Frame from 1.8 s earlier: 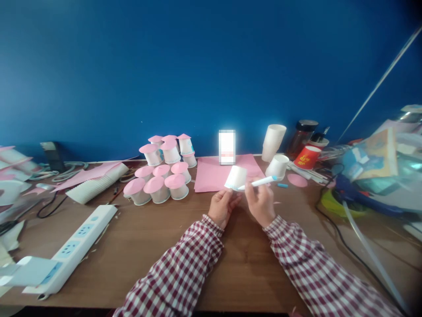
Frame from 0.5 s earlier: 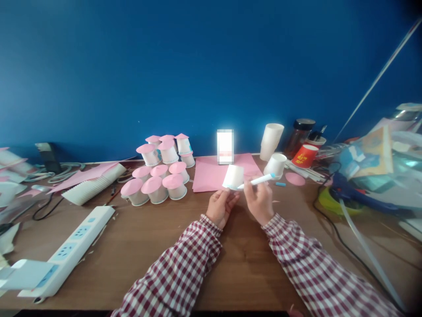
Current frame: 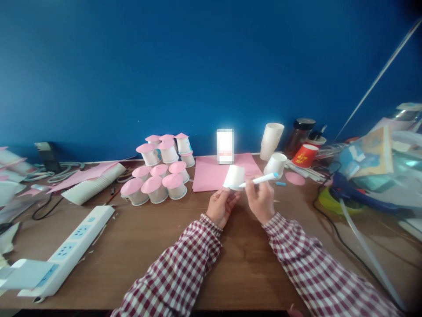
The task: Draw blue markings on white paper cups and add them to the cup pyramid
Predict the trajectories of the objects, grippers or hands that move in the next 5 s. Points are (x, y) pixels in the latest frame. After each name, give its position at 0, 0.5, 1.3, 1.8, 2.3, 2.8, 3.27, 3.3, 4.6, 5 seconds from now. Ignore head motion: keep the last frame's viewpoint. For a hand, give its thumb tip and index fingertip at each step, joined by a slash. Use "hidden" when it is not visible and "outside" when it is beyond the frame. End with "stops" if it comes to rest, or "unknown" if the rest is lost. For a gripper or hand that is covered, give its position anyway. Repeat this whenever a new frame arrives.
right hand: (249, 180)/(248, 182) (247, 181)/(246, 183) (248, 180)/(247, 182) (255, 177)/(253, 167) (248, 178)/(249, 166) (250, 176)/(253, 165) (254, 175)/(255, 162) (256, 174)/(257, 162) (244, 184)/(241, 188) (243, 184)/(240, 186)

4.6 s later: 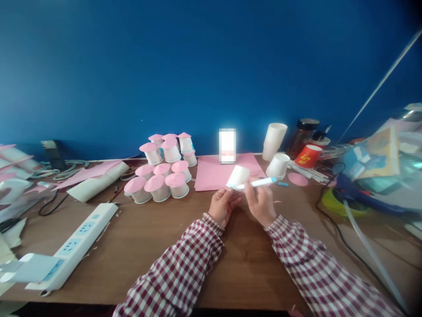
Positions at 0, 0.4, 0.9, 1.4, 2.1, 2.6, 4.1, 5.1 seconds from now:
white and blue marker: (258, 183) (257, 183) (257, 182) (260, 180) (257, 181) (260, 180) (260, 179) (268, 179)
right hand: (246, 183)/(243, 188) (246, 184)/(242, 186) (246, 183)/(243, 184) (249, 182)/(247, 183) (247, 182)/(246, 188) (250, 181)/(248, 183) (250, 180)/(248, 185) (261, 174)/(260, 164)

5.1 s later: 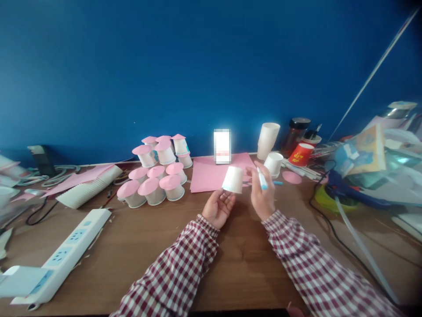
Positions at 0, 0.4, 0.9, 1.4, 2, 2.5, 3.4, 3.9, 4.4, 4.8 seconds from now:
white and blue marker: (262, 179) (258, 179) (260, 180) (270, 175) (255, 183) stops
left hand: (222, 188)/(226, 188) (223, 188)/(227, 188) (233, 191)/(234, 192) (224, 188)/(226, 188) (229, 188)/(230, 190) stops
right hand: (255, 174)/(254, 164) (243, 177)/(253, 163) (245, 176)/(260, 161) (257, 172)/(266, 158) (241, 185)/(239, 185) (240, 185)/(239, 185) (243, 182)/(242, 182) stops

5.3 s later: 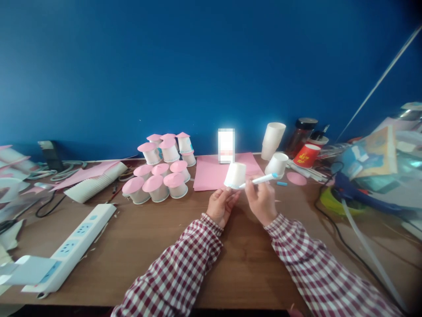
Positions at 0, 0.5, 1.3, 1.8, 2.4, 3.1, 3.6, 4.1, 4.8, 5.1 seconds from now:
white paper cup: (235, 175) (234, 175) (233, 176) (234, 176) (242, 180) (245, 180) (242, 179) (234, 177) stops
white and blue marker: (259, 180) (258, 180) (259, 180) (270, 180) (265, 177) (267, 179) (269, 177) (262, 185) (254, 184) (254, 183)
left hand: (232, 188)/(233, 188) (230, 187)/(231, 188) (229, 187)/(230, 188) (228, 187)/(228, 188) (230, 189)/(233, 189) (240, 192)/(240, 193) (237, 190)/(237, 193) (232, 187)/(234, 188) stops
right hand: (248, 181)/(247, 182) (247, 182)/(246, 183) (248, 180)/(248, 182) (257, 178)/(254, 178) (254, 173)/(257, 166) (251, 175)/(262, 165) (255, 173)/(265, 164) (249, 182)/(246, 178) (243, 184)/(242, 187) (243, 184)/(242, 185)

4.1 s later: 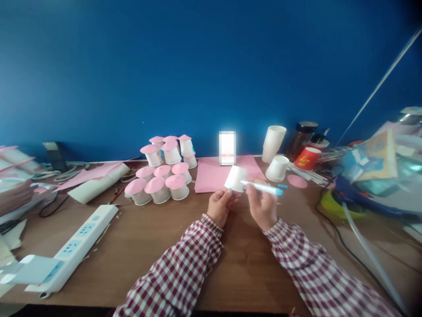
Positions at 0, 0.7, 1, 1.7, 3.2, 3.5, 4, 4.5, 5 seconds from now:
white and blue marker: (263, 188) (255, 186) (255, 186) (256, 184) (256, 183) (256, 183) (259, 182) stops
right hand: (250, 184)/(247, 180) (244, 186)/(243, 189) (244, 186)/(243, 187) (246, 185)/(245, 184) (246, 184)/(246, 187) (246, 184)/(246, 187) (249, 183)/(248, 185) stops

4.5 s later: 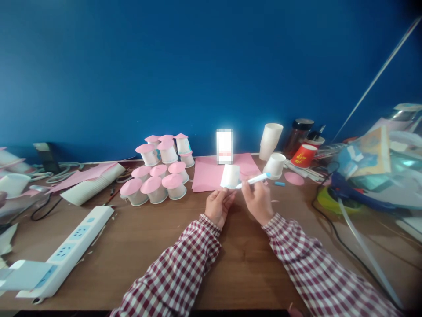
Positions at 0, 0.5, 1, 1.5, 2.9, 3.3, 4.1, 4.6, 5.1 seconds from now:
white paper cup: (230, 177) (231, 177) (230, 176) (231, 176) (236, 176) (237, 177) (231, 180) (231, 184) (239, 186)
left hand: (228, 187)/(228, 190) (227, 187)/(228, 189) (226, 187)/(227, 189) (227, 187)/(227, 189) (233, 192)/(235, 189) (236, 193)/(236, 187) (223, 184)/(229, 181) (215, 180)/(227, 180) (225, 185)/(237, 184)
right hand: (244, 181)/(244, 183) (246, 180)/(245, 182) (245, 181)/(245, 182) (247, 180)/(246, 182) (251, 177)/(253, 166) (247, 177)/(254, 166) (241, 181)/(250, 166) (240, 185)/(247, 166) (247, 179)/(254, 163)

